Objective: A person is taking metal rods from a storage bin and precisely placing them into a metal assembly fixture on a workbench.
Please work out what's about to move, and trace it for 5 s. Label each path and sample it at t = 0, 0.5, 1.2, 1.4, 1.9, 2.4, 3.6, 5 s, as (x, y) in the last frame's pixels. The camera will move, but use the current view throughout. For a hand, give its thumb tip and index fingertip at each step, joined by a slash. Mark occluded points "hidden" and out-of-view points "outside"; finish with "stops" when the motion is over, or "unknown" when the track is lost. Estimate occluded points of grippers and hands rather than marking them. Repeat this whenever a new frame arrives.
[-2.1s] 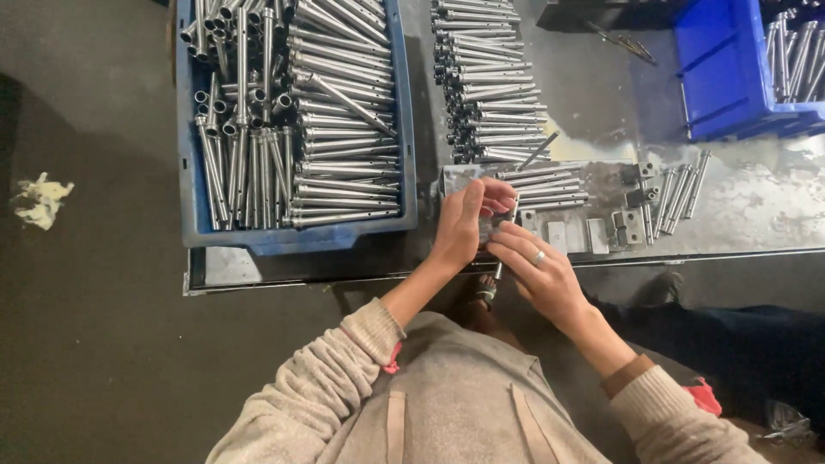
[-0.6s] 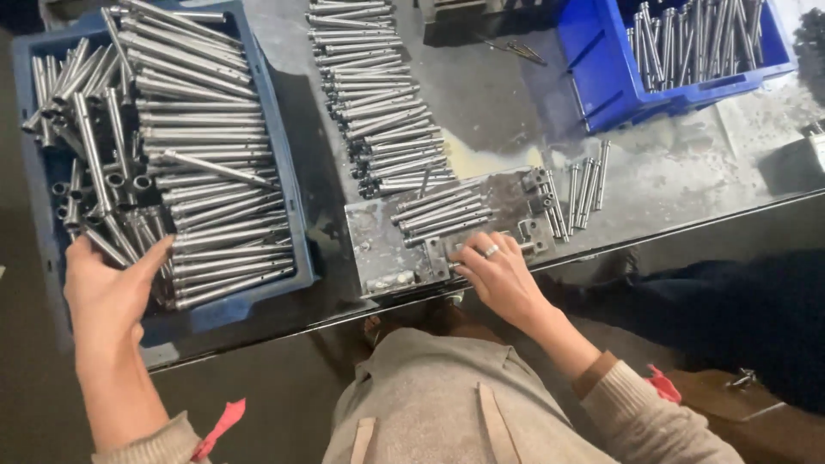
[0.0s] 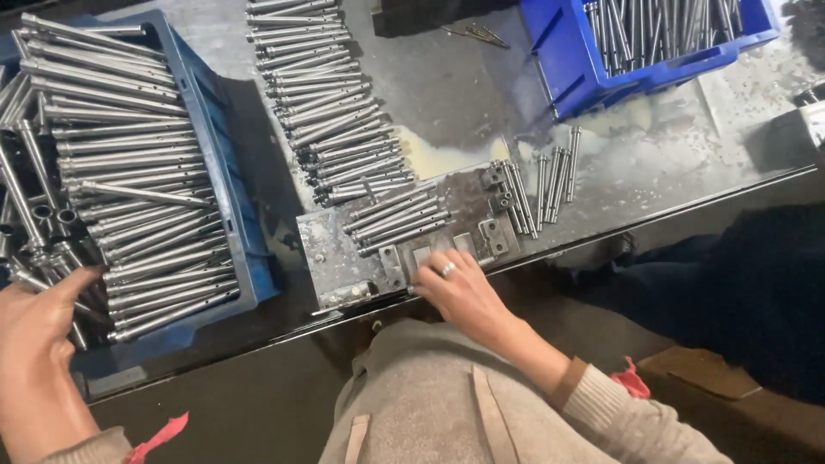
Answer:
bundle of steel rods: (49, 277) (132, 275) (278, 272) (292, 270) (286, 273) (300, 263) (284, 274) (300, 260)
steel rod: (449, 280) (530, 203) (526, 246) (526, 246) (526, 246) (526, 246) hidden hidden
steel rod: hidden hidden (388, 248) (351, 335) (315, 386) (438, 269) (527, 224) hidden
right hand: (417, 287)/(422, 282) (515, 199)/(521, 189) (367, 267)/(361, 271) (356, 325)/(339, 346) (304, 375)/(321, 384) (407, 287)/(412, 279) (518, 232)/(524, 218) (324, 372)/(330, 384)

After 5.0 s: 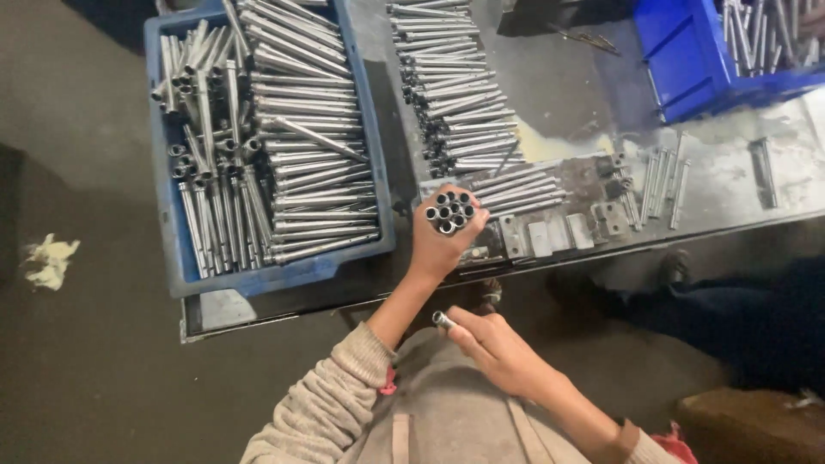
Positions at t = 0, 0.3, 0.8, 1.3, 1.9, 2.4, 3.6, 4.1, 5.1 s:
bundle of steel rods: (450, 214) (440, 217) (446, 221) (449, 225) (438, 221) (449, 219) (432, 220) (427, 220) (438, 235)
steel rod: (456, 329) (557, 235) hidden hidden hidden hidden hidden hidden hidden
steel rod: hidden hidden hidden (474, 217) (471, 309) (557, 240) (551, 248) (551, 252) (632, 194)
left hand: (485, 216)/(475, 212) (481, 213)/(469, 212) (483, 216)/(470, 214) (487, 221)/(472, 210) (474, 216)/(462, 216) (481, 215)/(470, 211) (469, 207)/(465, 205) (462, 207)/(460, 204) (472, 217)/(467, 214)
right hand: (456, 324)/(456, 340) (538, 246)/(534, 236) (603, 230)/(600, 224) (477, 226)/(470, 224) (464, 279)/(457, 304) (534, 253)/(529, 241) (519, 253)/(522, 250) (522, 262)/(525, 259) (636, 198)/(637, 186)

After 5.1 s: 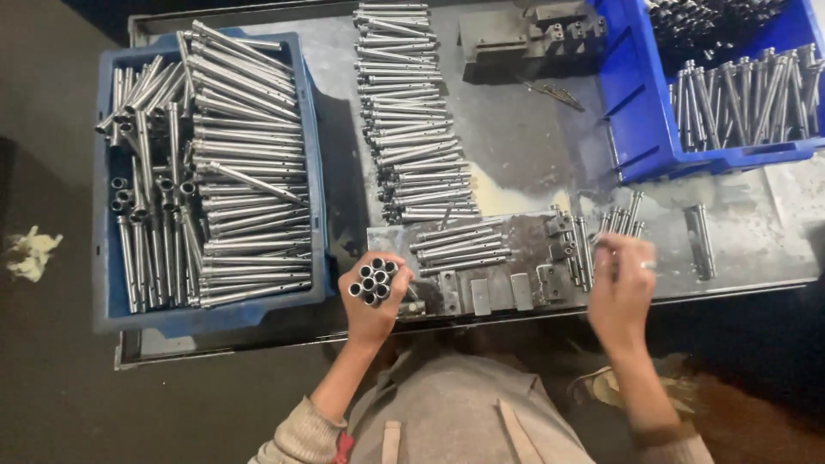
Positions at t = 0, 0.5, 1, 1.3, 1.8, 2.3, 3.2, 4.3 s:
bundle of steel rods: (374, 282) (372, 276) (367, 265) (367, 269) (374, 258) (369, 267) (371, 269) (391, 291)
steel rod: hidden (416, 260) (400, 350) (404, 354) (362, 244) (508, 294) (502, 289) hidden
left hand: (411, 266)/(407, 263) (415, 272)/(405, 261) (401, 264)/(388, 271) (400, 266)/(389, 274) (406, 259)/(396, 261) (406, 257)/(397, 262) (405, 256)/(405, 254) (424, 283)/(423, 264)
right hand: (589, 258)/(591, 246) (427, 282)/(413, 271) (395, 334)/(398, 364) (403, 326)/(405, 361) (363, 254)/(348, 226) (483, 298)/(482, 290) (468, 293)/(472, 290) (470, 275)/(466, 254)

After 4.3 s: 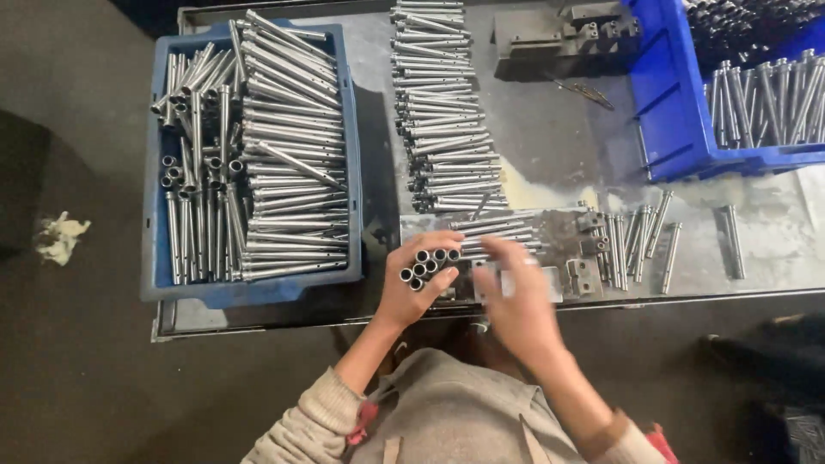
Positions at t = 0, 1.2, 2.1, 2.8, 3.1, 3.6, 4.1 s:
bundle of steel rods: (427, 268) (425, 258) (431, 262) (411, 252) (410, 250) (400, 252) (408, 253)
steel rod: hidden hidden (454, 254) (431, 337) (428, 338) (409, 344) (430, 344)
left hand: (459, 262)/(458, 244) (462, 256)/(458, 241) (470, 260)/(464, 242) (440, 245)/(433, 257) (444, 248)/(443, 246) (431, 243)/(441, 229) (442, 249)/(448, 235)
right hand: (499, 260)/(497, 239) (509, 288)/(511, 280) (478, 264)/(475, 240) (432, 303)/(426, 334) (430, 302)/(429, 337) (404, 335)/(411, 351) (430, 309)/(411, 326)

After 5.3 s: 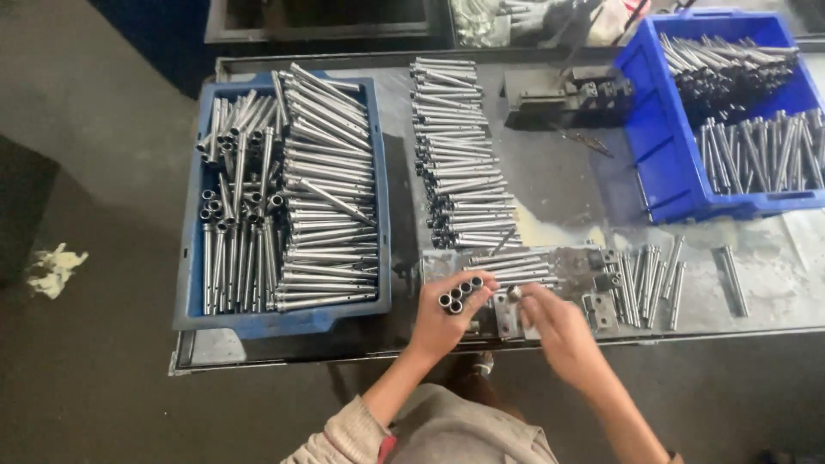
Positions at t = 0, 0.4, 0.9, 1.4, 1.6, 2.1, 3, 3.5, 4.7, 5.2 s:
bundle of steel rods: (459, 296) (446, 285) (443, 279) (449, 289) (460, 300) (442, 285) (440, 286) (445, 289) (436, 275) (465, 292)
steel rod: (521, 298) (464, 144) (467, 146) hidden hidden hidden hidden hidden hidden hidden
steel rod: hidden hidden hidden hidden (485, 286) (462, 374) (546, 333) (663, 277) hidden hidden
steel rod: hidden hidden hidden hidden hidden hidden hidden hidden (465, 381) (557, 334)
left hand: (488, 286)/(494, 278) (472, 274)/(477, 267) (467, 268)/(473, 264) (475, 278)/(474, 256) (485, 290)/(491, 269) (469, 278)/(471, 268) (467, 272)/(470, 261) (474, 281)/(478, 267) (454, 271)/(461, 263) (482, 281)/(492, 275)
right hand: (520, 294)/(510, 299) (450, 140)/(439, 138) (456, 155)/(450, 145) (497, 130)/(493, 132) (503, 283)/(493, 272) (461, 345)/(442, 362) (516, 327)/(517, 321) (647, 276)/(663, 262) (458, 351)/(452, 375) (528, 337)/(525, 323)

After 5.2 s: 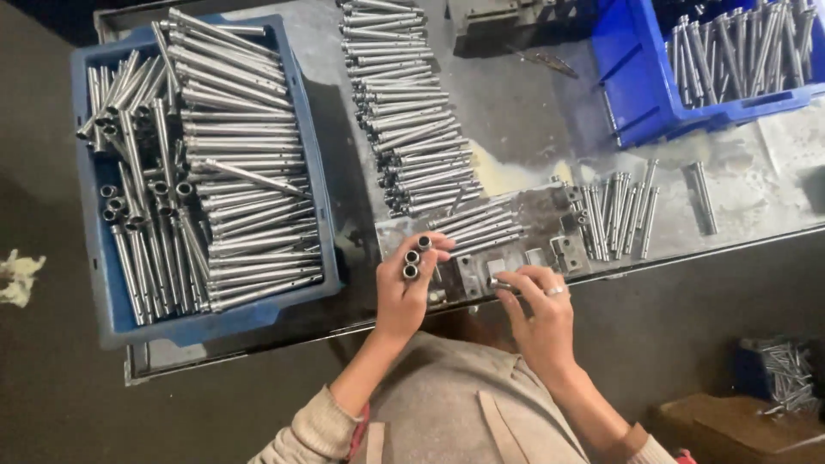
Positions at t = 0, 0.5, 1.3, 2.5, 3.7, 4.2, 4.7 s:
bundle of steel rods: (415, 259) (388, 260) (397, 265) (399, 255) hidden hidden hidden
steel rod: (522, 286) (547, 299) hidden hidden hidden hidden hidden
steel rod: hidden hidden (433, 333) (513, 276) hidden hidden hidden
steel rod: hidden hidden hidden (399, 255) (448, 295) (426, 333) (442, 346)
left hand: (432, 245)/(443, 236) (404, 247)/(416, 233) (389, 254)/(431, 242) (395, 264)/(424, 228) (386, 265)/(421, 220) (387, 267)/(428, 235) (384, 260)/(425, 242)
right hand: (492, 292)/(488, 279) (526, 293)/(524, 288) (436, 318)/(425, 341) (486, 281)/(492, 276) (446, 301)/(432, 312) (428, 321)/(415, 342) (438, 331)/(437, 365)

